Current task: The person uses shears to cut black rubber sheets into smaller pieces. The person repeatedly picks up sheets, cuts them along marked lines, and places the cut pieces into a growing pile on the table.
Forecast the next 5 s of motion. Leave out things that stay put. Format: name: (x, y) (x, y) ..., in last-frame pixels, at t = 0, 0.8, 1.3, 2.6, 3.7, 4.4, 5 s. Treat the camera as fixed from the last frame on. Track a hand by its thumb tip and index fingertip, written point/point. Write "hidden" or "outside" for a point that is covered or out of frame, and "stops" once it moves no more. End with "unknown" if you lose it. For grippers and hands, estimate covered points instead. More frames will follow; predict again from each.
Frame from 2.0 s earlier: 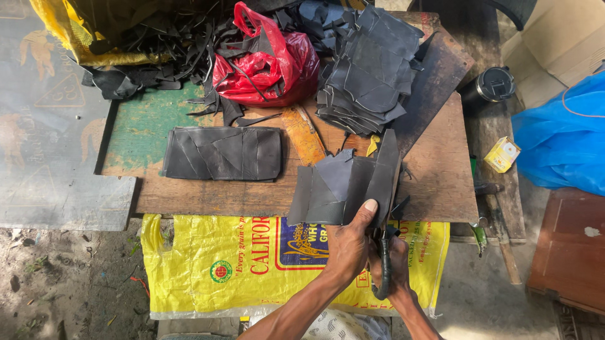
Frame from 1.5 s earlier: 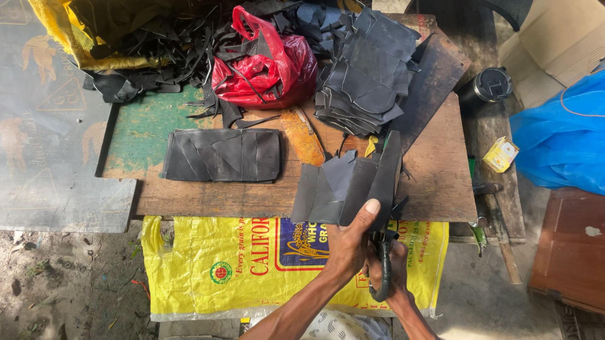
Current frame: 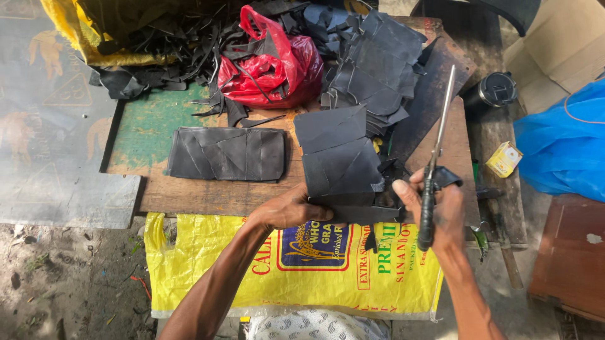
large black-handled shears: (434, 159) (414, 170) (424, 168) (432, 159) (379, 238) (366, 232) (369, 232)
black patchwork rubber sheet with bluish patch: (340, 168) (351, 181) (353, 180) (350, 181) (327, 141) stops
left hand: (329, 217)/(341, 196) (342, 222)/(355, 210) (340, 222)/(351, 210) (339, 218)/(349, 194) (319, 172)/(324, 135) (321, 174)/(323, 142) (325, 177)/(329, 137)
right hand: (396, 185)/(411, 182) (375, 206)/(388, 191) (387, 198)/(395, 182) (382, 194)/(393, 176) (356, 263)/(364, 256) (344, 248)/(349, 249) (350, 251)/(353, 251)

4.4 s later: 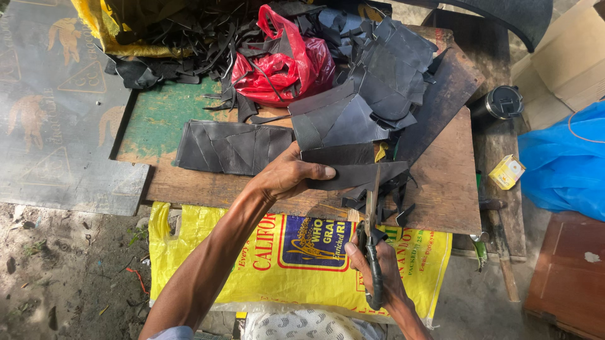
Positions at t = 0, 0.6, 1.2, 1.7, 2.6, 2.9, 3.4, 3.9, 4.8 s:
black patchwork rubber sheet with bluish patch: (338, 140) (339, 141) (338, 141) (338, 142) (343, 152) (342, 153) (343, 155) (340, 151) (345, 156)
left hand: (330, 172)/(333, 141) (335, 175)/(339, 137) (332, 175)/(336, 138) (333, 175)/(335, 137) (341, 182)/(342, 140) (339, 183)/(340, 141) (339, 184)/(340, 142) (334, 167)/(341, 146) (344, 179)/(349, 147)
right hand: (348, 247)/(353, 249) (353, 250)/(356, 252) (359, 255)/(359, 256) (359, 255)/(358, 257) (357, 242)/(359, 245) (362, 247)/(361, 248) (362, 250)/(363, 261) (360, 254)/(364, 266) (360, 247)/(361, 251)

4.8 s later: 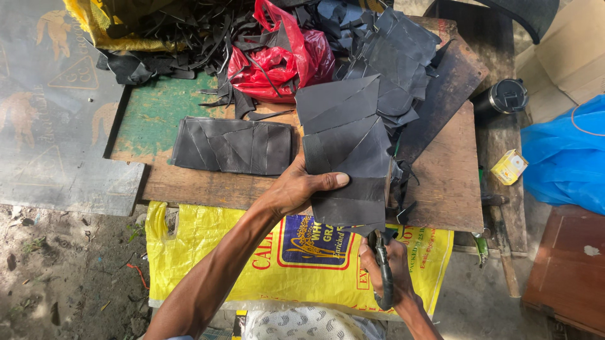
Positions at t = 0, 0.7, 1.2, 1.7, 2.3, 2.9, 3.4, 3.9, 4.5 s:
black patchwork rubber sheet with bluish patch: (347, 155) (345, 157) (342, 161) (345, 160) (348, 165) (348, 166) (347, 168) (351, 174) (351, 176)
left hand: (345, 179)/(351, 145) (343, 180)/(347, 146) (338, 182)/(347, 148) (344, 181)/(349, 150) (342, 185)/(344, 153) (340, 186)/(339, 151) (344, 180)/(347, 159) (344, 186)/(349, 168) (343, 186)/(350, 168)
right hand: (362, 246)/(362, 251) (364, 250)/(364, 258) (361, 251)/(365, 265) (359, 251)/(364, 264) (367, 251)/(369, 257) (365, 247)/(369, 259) (361, 247)/(364, 259) (363, 258)/(366, 245) (366, 256)/(364, 250)

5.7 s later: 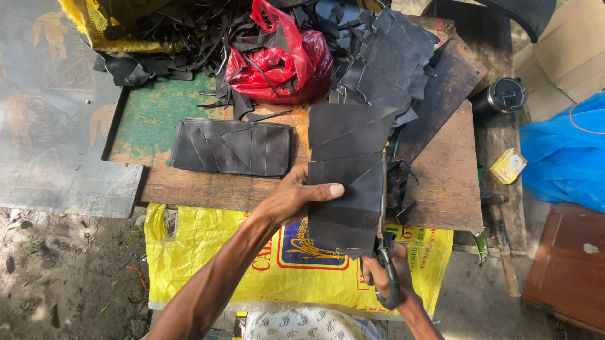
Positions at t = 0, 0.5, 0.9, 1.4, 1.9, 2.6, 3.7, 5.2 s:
black patchwork rubber sheet with bluish patch: (348, 178) (346, 180) (352, 195) (351, 196) (350, 198) (346, 201) (349, 205) (349, 221)
left hand: (337, 189)/(345, 173) (342, 178)/(346, 160) (350, 193)/(354, 175) (346, 189)/(351, 173) (346, 192)/(351, 177) (342, 174)/(346, 165) (345, 182)/(349, 171) (346, 196)/(351, 182)
right hand: (364, 255)/(365, 264) (361, 262)/(361, 268) (371, 240)/(363, 242) (369, 245)/(364, 246) (365, 253)/(363, 250) (361, 254)/(359, 254) (375, 237)/(364, 243) (370, 241)/(363, 244)

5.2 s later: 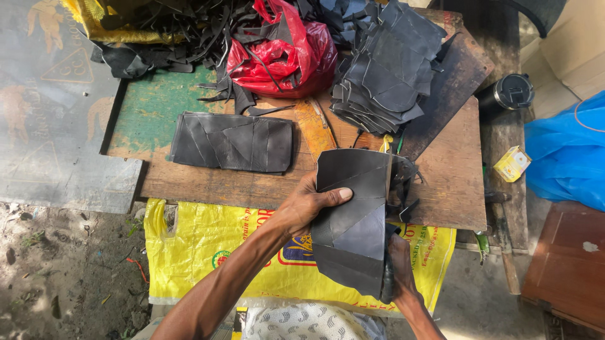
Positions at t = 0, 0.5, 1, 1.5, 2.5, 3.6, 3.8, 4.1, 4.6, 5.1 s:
large black-handled shears: (388, 232) (383, 232) (385, 234) (399, 218) (377, 244) (386, 227) (386, 221) (382, 227) (323, 212) (386, 237)
black patchwork rubber sheet with bluish patch: (352, 219) (347, 218) (349, 219) (332, 174) (300, 147) (323, 188) (251, 145) (237, 144) (244, 141) (238, 146)
left hand: (348, 195)/(354, 180) (345, 194)/(348, 180) (349, 194)/(353, 178) (314, 157)/(316, 151) (292, 163)/(295, 152) (305, 199)/(299, 191) (240, 170)/(248, 159) (184, 184)/(189, 189) (204, 146)/(173, 117) (400, 95)/(387, 61)
right hand: (373, 238)/(366, 241) (368, 247)/(364, 246) (367, 254)/(363, 253) (377, 238)/(375, 250) (363, 262)/(360, 277) (364, 240)/(360, 252) (368, 237)/(366, 249) (359, 241)/(361, 251) (310, 228)/(319, 243) (367, 251)/(368, 260)

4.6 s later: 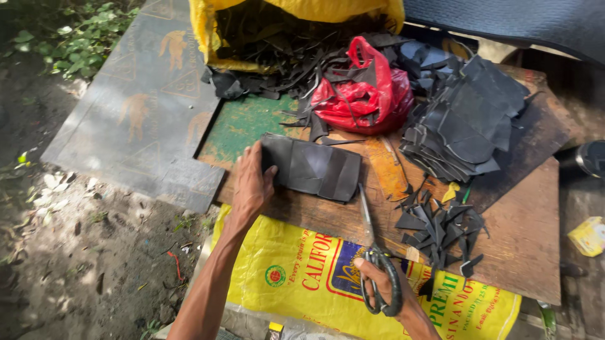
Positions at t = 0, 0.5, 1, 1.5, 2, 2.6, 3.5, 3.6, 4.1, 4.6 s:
large black-handled shears: (373, 247) (437, 287) (439, 290) (451, 280) (461, 273) (451, 268) (446, 255) (447, 253) stops
jagged dark grey patchwork rubber sheet: (477, 110) (477, 110) (505, 107) (433, 144) (417, 135) (395, 168) (416, 175) stops
left hand: (274, 167)/(254, 139) (470, 146)/(459, 113) (492, 115)/(481, 105) (443, 178)/(436, 168) (450, 183)/(419, 170) (412, 174)/(415, 167) (442, 194)/(436, 177) (443, 195)/(434, 178) (442, 195)/(434, 179) (443, 197)/(436, 183)
right hand: (359, 261)/(365, 278) (413, 298)/(413, 307) (417, 302)/(415, 313) (423, 290)/(422, 302) (430, 284)/(432, 293) (420, 280)/(420, 289) (417, 262)/(420, 267) (418, 259)/(422, 266) (418, 258)/(422, 264) (421, 258)/(421, 270)

